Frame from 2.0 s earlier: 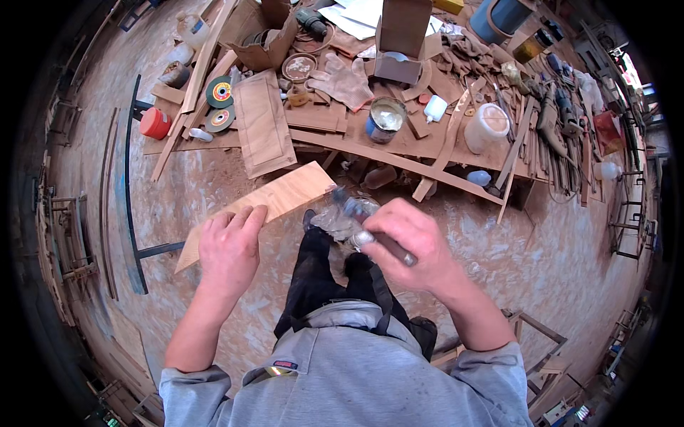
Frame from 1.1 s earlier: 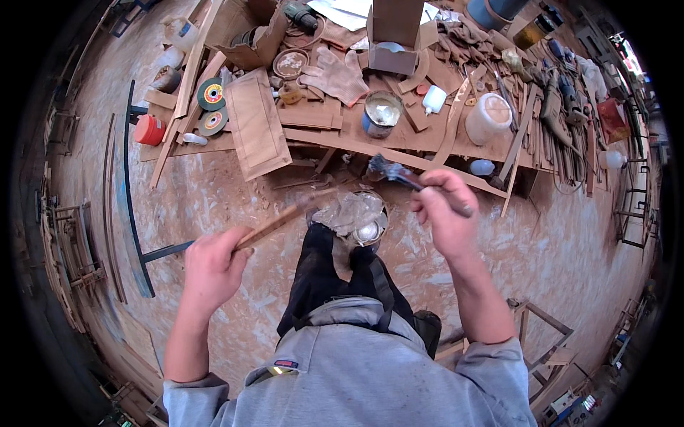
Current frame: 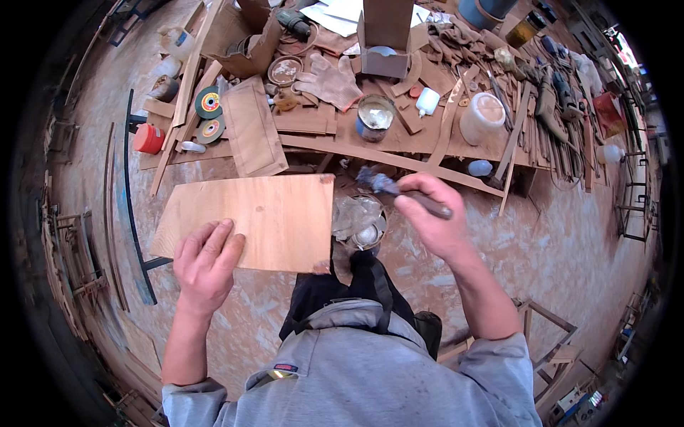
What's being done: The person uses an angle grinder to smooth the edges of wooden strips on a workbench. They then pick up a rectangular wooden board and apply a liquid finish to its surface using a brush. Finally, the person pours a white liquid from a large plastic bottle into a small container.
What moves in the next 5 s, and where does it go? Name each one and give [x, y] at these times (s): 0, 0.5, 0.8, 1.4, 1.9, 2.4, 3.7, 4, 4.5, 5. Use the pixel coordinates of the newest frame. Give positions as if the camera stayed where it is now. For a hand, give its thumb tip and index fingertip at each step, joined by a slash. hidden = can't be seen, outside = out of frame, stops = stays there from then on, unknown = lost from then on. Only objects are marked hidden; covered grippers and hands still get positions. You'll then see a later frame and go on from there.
rectangular wooden board: [248, 222] [210, 170] [236, 180] [236, 179] [236, 166] [236, 168] [189, 225] [188, 237] [183, 238] [160, 194]
dark-handled brush: [404, 193] [393, 205] [372, 216] [371, 225] [338, 255] [337, 254] [338, 269] [345, 233] [331, 235] [359, 211]
left hand: [231, 251]/[235, 236] [175, 182]/[183, 170] [198, 184]/[207, 175] [198, 185]/[206, 175] [200, 174]/[209, 162] [199, 177]/[205, 166] [182, 185]/[191, 174] [178, 186]/[184, 172] [177, 193]/[183, 177] [153, 188]/[165, 174]
right hand: [398, 204]/[398, 191] [407, 213]/[401, 200] [363, 236]/[369, 213] [364, 244]/[369, 221] [337, 272]/[337, 252] [334, 273]/[335, 253] [350, 266]/[339, 257] [357, 225]/[346, 222] [340, 228]/[331, 227] [370, 204]/[363, 204]

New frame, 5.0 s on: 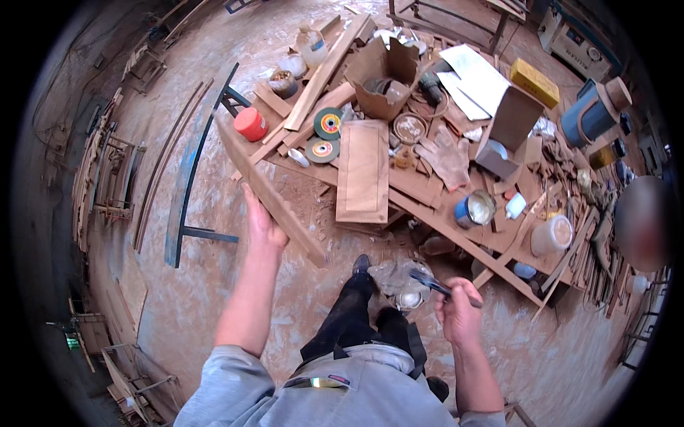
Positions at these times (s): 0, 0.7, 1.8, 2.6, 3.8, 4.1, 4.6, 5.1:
rectangular wooden board: [269, 194] [275, 119] [282, 119] stops
rectangular wooden board with dark grain: [362, 172] [362, 172] [345, 187] [397, 266] [397, 293] stops
dark-handled brush: [444, 288] [464, 282] [473, 264] [495, 270] [475, 268] [482, 268] [480, 269] [470, 269]
left hand: [257, 181]/[276, 174] [255, 133]/[262, 130] [324, 213]/[325, 203] [350, 279]/[350, 262] [356, 300]/[354, 286] stops
right hand: [455, 286]/[449, 284] [481, 278]/[472, 281] [494, 265]/[480, 261] [498, 276]/[497, 263] [470, 274]/[476, 262] [476, 273]/[480, 262] [470, 277]/[478, 261] [468, 280]/[474, 266]

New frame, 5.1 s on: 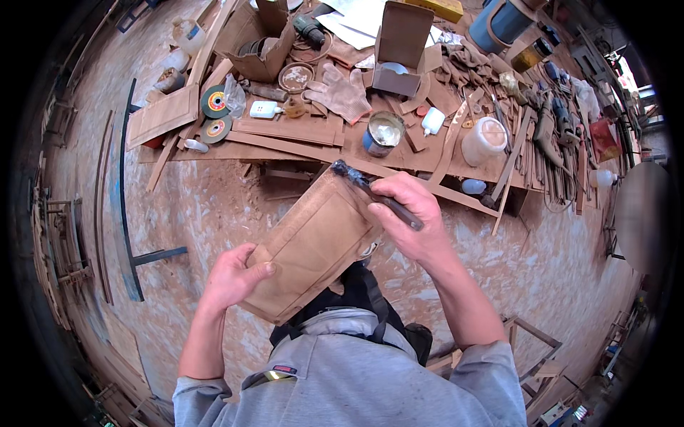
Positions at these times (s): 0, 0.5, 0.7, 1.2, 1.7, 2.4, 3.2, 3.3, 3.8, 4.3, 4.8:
rectangular wooden board with dark grain: [310, 243] [228, 157] [242, 160] [238, 159] [220, 157] [231, 164] [154, 214] [160, 217] [167, 224] [177, 235] [185, 229]
dark-handled brush: [376, 194] [378, 239] [363, 231] [363, 247] [361, 251] [333, 252] [390, 234] [373, 253] [336, 284] [346, 237] [335, 237]
left hand: [273, 269]/[270, 256] [206, 180]/[211, 171] [221, 183]/[227, 174] [217, 184]/[221, 173] [214, 180]/[211, 170] [228, 188]/[222, 179] [153, 184]/[169, 176] [169, 181]/[179, 184] [179, 186]/[190, 190] [189, 184]/[196, 193] [202, 182]/[208, 188]
right hand: [378, 207]/[380, 189] [374, 254]/[377, 235] [359, 245]/[360, 228] [354, 260]/[359, 239] [354, 264]/[360, 245] [325, 264]/[331, 245] [400, 249]/[393, 230] [383, 277]/[373, 259] [350, 318]/[336, 298] [354, 268]/[342, 247] [344, 259]/[334, 241]

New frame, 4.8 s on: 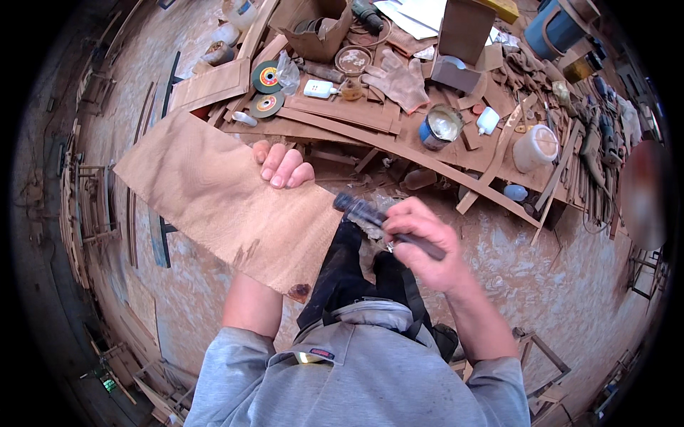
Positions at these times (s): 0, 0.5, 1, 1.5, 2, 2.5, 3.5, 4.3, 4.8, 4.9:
rectangular wooden board with dark grain: [230, 203] [272, 188] [314, 214] [325, 217] [321, 211] [317, 206] [308, 208] [326, 207] [321, 224] [323, 223]
dark-handled brush: [389, 226] [378, 138] [332, 121] [355, 134] [369, 137] [422, 140] [410, 143] [392, 145] [403, 148] [402, 143]
left hand: [253, 155]/[260, 162] [287, 185]/[311, 204] [331, 206]/[347, 230] [344, 212]/[357, 236] unknown
right hand: [396, 249]/[389, 230] [398, 171]/[383, 144] [341, 148]/[332, 117] [352, 166]/[352, 135] [368, 166]/[365, 137] [420, 148]/[414, 135] [394, 175]/[400, 146] [378, 183]/[381, 152] [390, 180]/[390, 152] [387, 171]/[389, 145]

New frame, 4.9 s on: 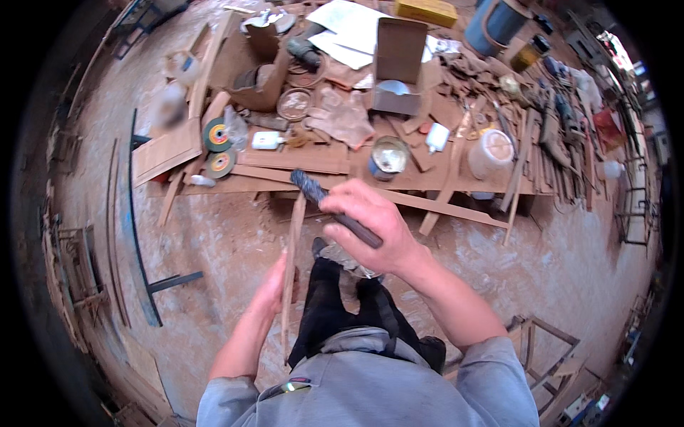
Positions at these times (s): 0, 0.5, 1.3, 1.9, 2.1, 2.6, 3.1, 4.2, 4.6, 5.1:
rectangular wooden board: [168, 151] [168, 151] [168, 151] [168, 151] [168, 151] [168, 151] [168, 151] [168, 151] [166, 175] [165, 175]
rectangular wooden board with dark grain: [292, 272] [236, 265] [210, 269] [211, 270] [213, 273] [210, 269] [210, 261] [163, 158] stops
dark-handled brush: [336, 208] [422, 158] [394, 151] [394, 151] hidden hidden hidden hidden hidden hidden
large white plastic jar: [491, 154] [491, 154] [486, 152] [418, 137] [398, 137] [386, 141] [384, 146] [391, 152] stops
left hand: [289, 258]/[294, 277] [238, 259]/[246, 269] [214, 272]/[226, 274] [213, 271]/[224, 275] [216, 272]/[227, 277] [216, 269]/[225, 273] [212, 255]/[220, 262] [169, 173]/[173, 168] [177, 170]/[183, 171] [166, 162]/[173, 160]
right hand: [331, 230]/[328, 206] [422, 147]/[418, 159] [475, 157]/[494, 128] [427, 140]/[454, 105] [400, 144]/[428, 100] [390, 132]/[423, 96] [387, 144]/[415, 113] [374, 285]/[390, 274] [333, 278]/[353, 269] [349, 264]/[360, 256]

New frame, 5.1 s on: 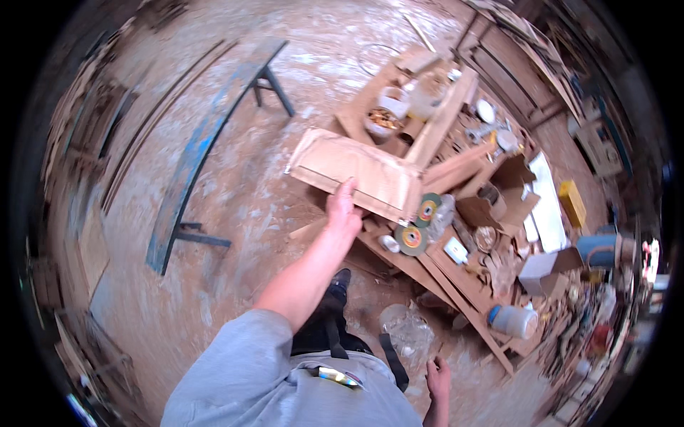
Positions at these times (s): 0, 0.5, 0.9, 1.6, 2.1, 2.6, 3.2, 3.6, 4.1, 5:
rectangular wooden board: [348, 196] [195, 306] [166, 350] [147, 295] [155, 251] hidden hidden hidden hidden hidden
rectangular wooden board with dark grain: [355, 174] [197, 297] [166, 344] [149, 292] [158, 249] [159, 244] stops
left hand: [354, 179]/[350, 175] [194, 306]/[196, 293] [165, 351]/[165, 342] [150, 294]/[155, 290] [160, 250]/[164, 247] [156, 269]/[160, 273] [121, 338]/[122, 338] [112, 294]/[116, 297] [94, 227]/[96, 231] [117, 270]/[119, 264]
right hand: [430, 362]/[435, 357] [402, 353]/[406, 344] [361, 354]/[368, 345] [267, 338]/[280, 336] [246, 297]/[258, 296] [157, 271]/[160, 273] [149, 267]/[153, 271] [128, 224]/[130, 232] [133, 267]/[135, 266] [116, 351]/[115, 347]

